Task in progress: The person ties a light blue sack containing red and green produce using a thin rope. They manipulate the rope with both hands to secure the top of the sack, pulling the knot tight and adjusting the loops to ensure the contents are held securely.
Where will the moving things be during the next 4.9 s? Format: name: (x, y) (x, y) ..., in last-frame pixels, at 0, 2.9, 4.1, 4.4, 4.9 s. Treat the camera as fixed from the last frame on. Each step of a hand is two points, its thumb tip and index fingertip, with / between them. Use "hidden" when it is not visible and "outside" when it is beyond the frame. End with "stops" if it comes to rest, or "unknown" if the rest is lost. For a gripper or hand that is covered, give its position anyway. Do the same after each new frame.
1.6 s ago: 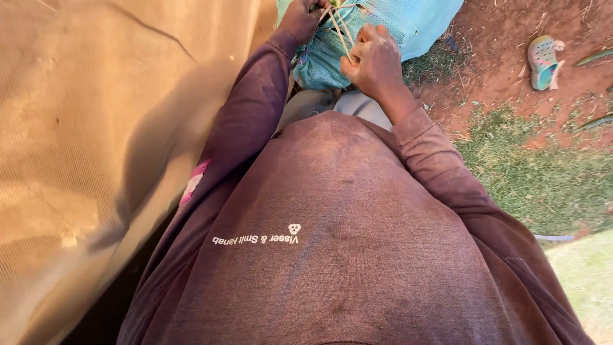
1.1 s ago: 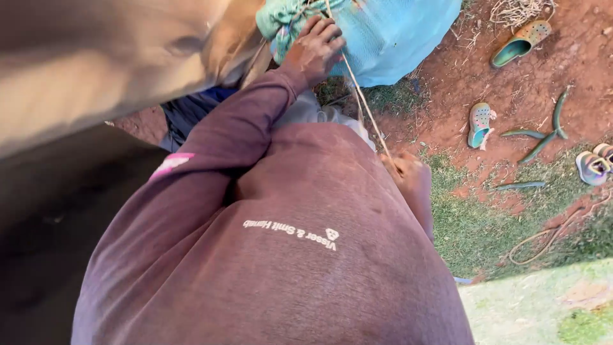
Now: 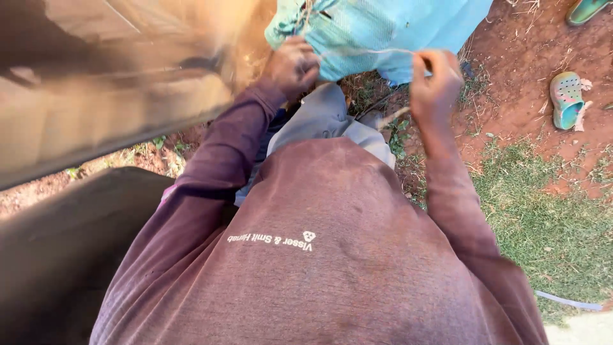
thin beige rope: (364, 52) (336, 5) (254, 24) (285, 44) (316, 20)
light blue woven produce sack: (378, 34) (385, 27) (358, 26) (350, 26) (345, 5)
left hand: (316, 64)/(312, 74) outside unknown
right hand: (417, 54)/(412, 59) (320, 21)/(321, 33) (273, 81)/(286, 104) (299, 92)/(307, 109) (374, 41)/(382, 57)

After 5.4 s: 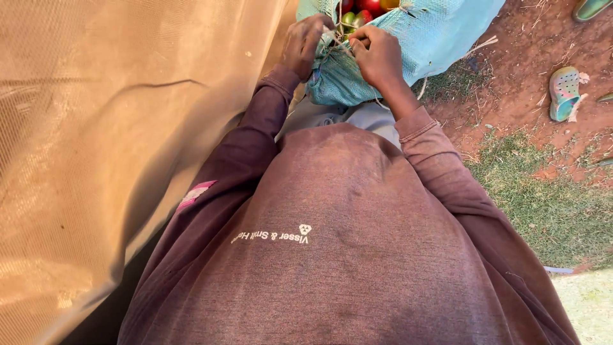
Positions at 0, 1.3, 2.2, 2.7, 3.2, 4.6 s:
thin beige rope: (342, 40) (339, 31) (335, 23) (332, 18) (329, 15) outside
light blue woven produce sack: (402, 43) (409, 31) (406, 28) (408, 25) (406, 23) (397, 30)
left hand: (321, 26)/(331, 32) (316, 26)/(330, 19) (322, 14)/(315, 15) (323, 10)/(325, 9) outside/(312, 11) (332, 4)/(338, 7)
right hand: (352, 38)/(350, 40) (354, 6)/(358, 12) (339, 9)/(337, 16) (324, 15)/(335, 17) (328, 10)/(334, 19) outside

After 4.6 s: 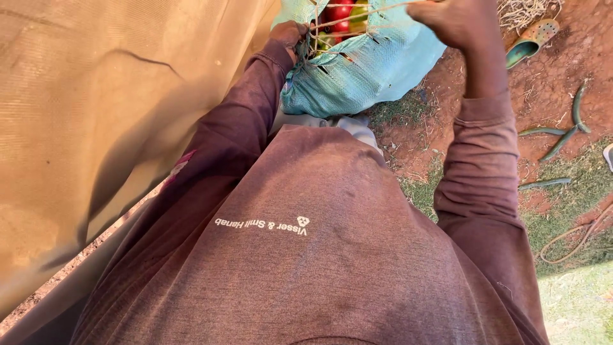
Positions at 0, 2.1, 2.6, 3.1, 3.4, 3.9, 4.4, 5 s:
thin beige rope: (356, 16) (356, 14) (364, 31) (369, 37) (377, 42) (386, 48) (377, 38) (382, 38)
light blue woven produce sack: (364, 58) (356, 55) (355, 60) (354, 64) (353, 67) (363, 70) stops
left hand: (307, 27)/(313, 30) (351, 10)/(346, 12) unknown
right hand: (419, 4)/(428, 6) (359, 13)/(371, 23) (371, 27)/(370, 34) (372, 33)/(374, 45) (375, 43)/(375, 45) (379, 43)/(379, 39) (372, 31)/(372, 46) (377, 33)/(373, 37)

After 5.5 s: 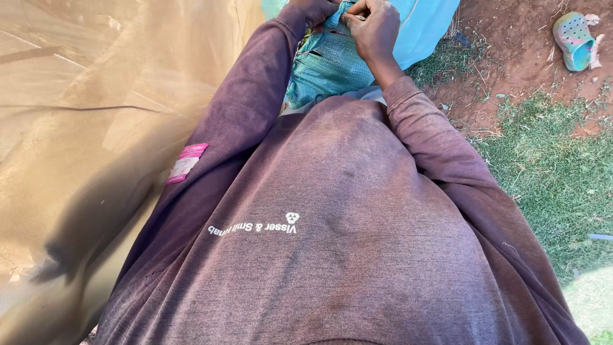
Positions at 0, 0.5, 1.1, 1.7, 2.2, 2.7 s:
thin beige rope: (352, 16) (347, 10) outside outside outside outside
light blue woven produce sack: (356, 46) (358, 49) (362, 34) (355, 17) (351, 26) (350, 25)
left hand: (340, 8)/(342, 15) (336, 9)/(325, 15) (339, 0)/(337, 4) (334, 5)/outside unknown
right hand: (342, 14)/(350, 16) (350, 11)/(356, 23) outside outside outside outside

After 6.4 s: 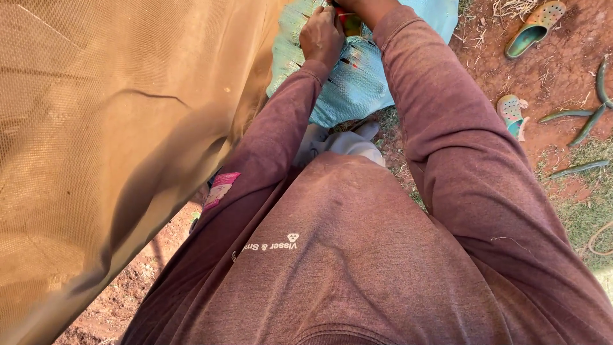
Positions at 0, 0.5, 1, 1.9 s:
thin beige rope: (337, 12) (339, 16) (343, 29) (394, 83)
light blue woven produce sack: (359, 62) (375, 48) (376, 52) (402, 66)
left hand: (338, 11)/(334, 20) (334, 15)/(335, 19) (342, 21)/(342, 24) (395, 77)/(396, 62)

